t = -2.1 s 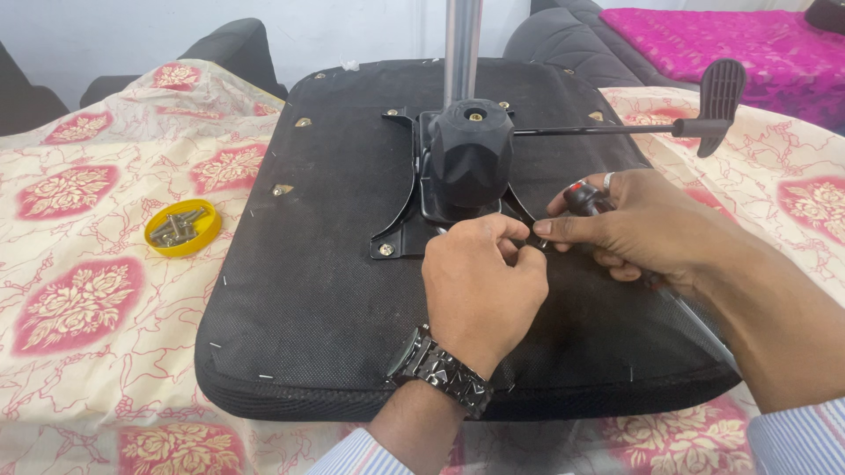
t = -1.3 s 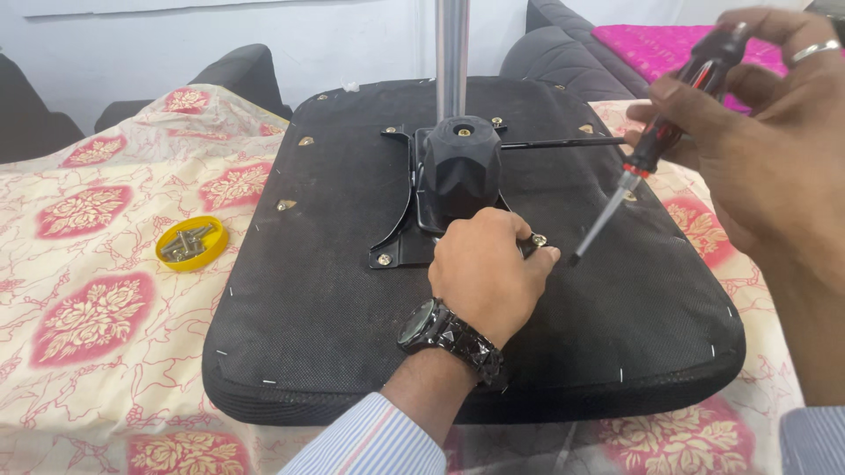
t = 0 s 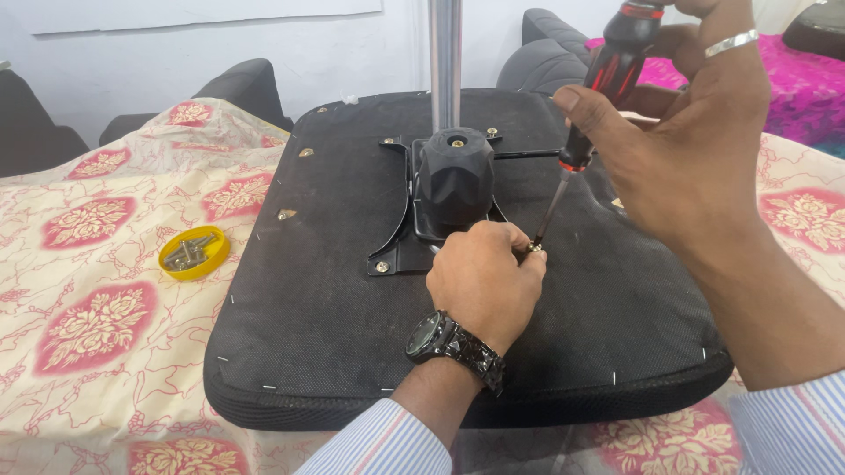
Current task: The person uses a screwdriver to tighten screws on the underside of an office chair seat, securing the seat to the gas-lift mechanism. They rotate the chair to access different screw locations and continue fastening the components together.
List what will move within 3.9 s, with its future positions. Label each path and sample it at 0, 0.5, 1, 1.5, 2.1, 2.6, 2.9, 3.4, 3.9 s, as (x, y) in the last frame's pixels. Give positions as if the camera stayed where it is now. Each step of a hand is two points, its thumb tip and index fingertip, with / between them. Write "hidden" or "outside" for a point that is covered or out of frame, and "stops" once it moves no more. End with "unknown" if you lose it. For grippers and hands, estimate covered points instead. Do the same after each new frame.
black and red screwdriver: (585, 132) (565, 127) (571, 131) (558, 134) (549, 128) stops
right hand: (568, 98)/(643, 19) (575, 94)/outside (580, 83)/(623, 9) (545, 90)/outside (531, 77)/outside (540, 81)/outside (527, 87)/outside (552, 78)/outside (549, 78)/outside

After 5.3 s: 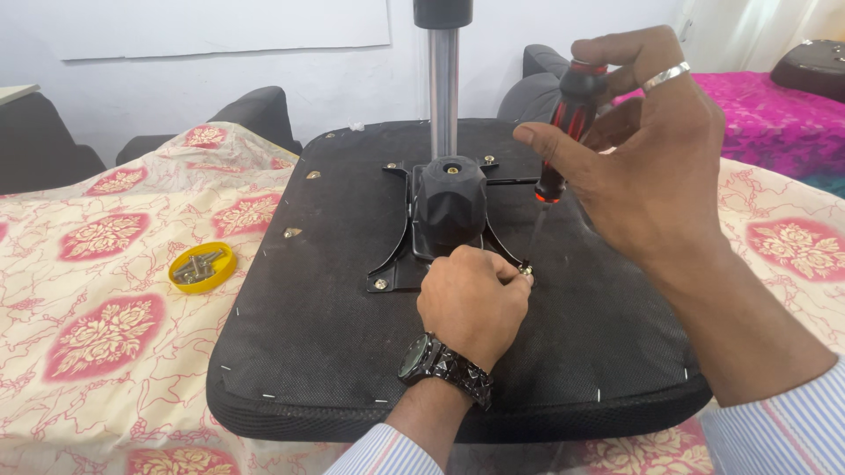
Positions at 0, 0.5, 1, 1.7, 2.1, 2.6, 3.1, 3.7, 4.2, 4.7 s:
black and red screwdriver: (554, 172) (549, 169) (531, 170) (532, 170) (531, 174) (532, 170) (537, 167) stops
left hand: (525, 277)/(520, 281) (527, 275)/(521, 281) (524, 280)/(519, 283) (529, 290)/(518, 293) (528, 295)/(516, 299) (531, 293)/(507, 316) (532, 295)/(510, 315) stops
right hand: (526, 124)/(586, 49) (543, 128)/(576, 52) (522, 123)/(545, 60) (513, 123)/(547, 58) (507, 129)/(554, 58) (523, 133)/(550, 56) (533, 116)/(557, 49) (537, 113)/(558, 55) (542, 116)/(568, 66) (517, 116)/(567, 65)

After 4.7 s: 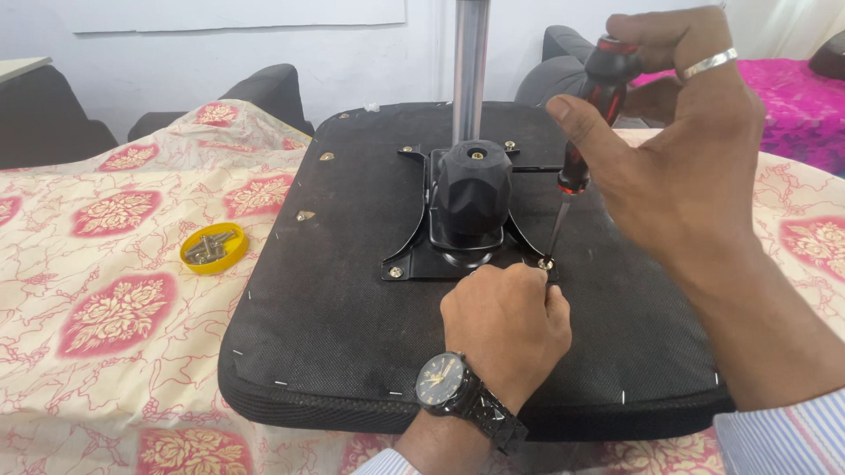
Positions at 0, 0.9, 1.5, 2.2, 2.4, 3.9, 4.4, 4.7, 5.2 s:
black and red screwdriver: (578, 161) (585, 158) (582, 148) (582, 153) (581, 149) (595, 156) (582, 156) stops
small metal screw: (547, 265) (553, 263) (560, 253) stops
left hand: (554, 288)/(534, 309) (556, 287)/(537, 304) (559, 282)/(544, 291) (554, 280)/(542, 292) (552, 282)/(539, 297) (546, 278)/(541, 284) (547, 277)/(542, 274) stops
right hand: (557, 99)/(619, 43) (563, 114)/(624, 27) (583, 102)/(612, 22) (567, 107)/(607, 33) (585, 96)/(608, 33) (586, 92)/(646, 28) (584, 107)/(623, 40) (570, 115)/(628, 38) (583, 118)/(629, 45)

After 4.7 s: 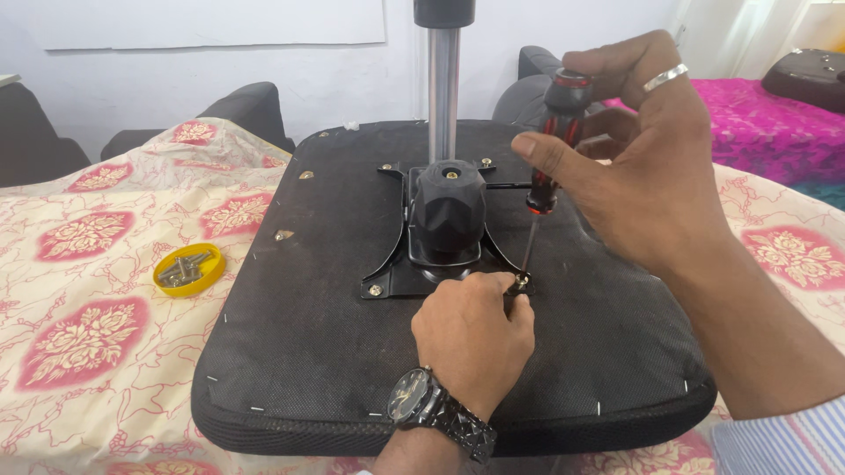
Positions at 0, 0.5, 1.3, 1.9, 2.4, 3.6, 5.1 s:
right hand: (527, 143)/(575, 72) (538, 146)/(577, 78) (552, 135)/(572, 69) (563, 131)/(585, 63) (584, 128)/(604, 71) (539, 145)/(577, 78) (549, 138)/(577, 74)

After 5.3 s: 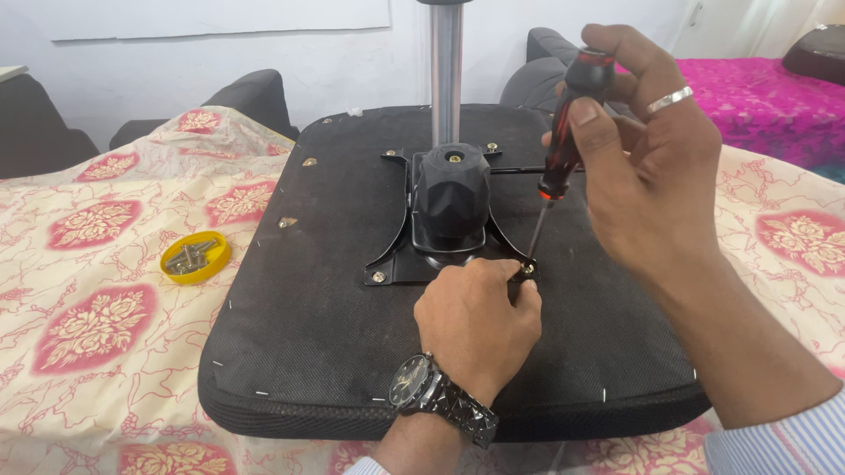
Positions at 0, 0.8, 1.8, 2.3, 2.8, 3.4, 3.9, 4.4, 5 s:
black and red screwdriver: (558, 165) (555, 169) (565, 171) (561, 167) (555, 170) (549, 175) (543, 173) (548, 171) (556, 170)
right hand: (574, 111)/(596, 45) (560, 121)/(587, 50) (551, 113)/(604, 53) (567, 104)/(591, 41) (560, 112)/(585, 50) (523, 127)/(565, 54) (524, 123)/(557, 51) (550, 109)/(568, 54) (551, 114)/(590, 55)

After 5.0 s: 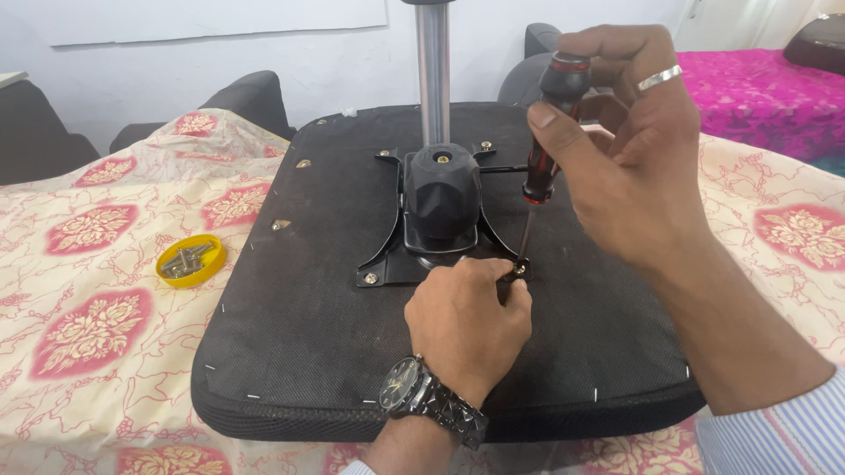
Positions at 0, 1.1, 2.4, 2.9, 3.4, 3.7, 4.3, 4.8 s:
right hand: (534, 111)/(572, 51) (550, 110)/(567, 37) (528, 118)/(565, 61) (526, 120)/(561, 54) (533, 106)/(561, 53) (540, 110)/(560, 54) (515, 119)/(552, 63) (523, 114)/(554, 59)

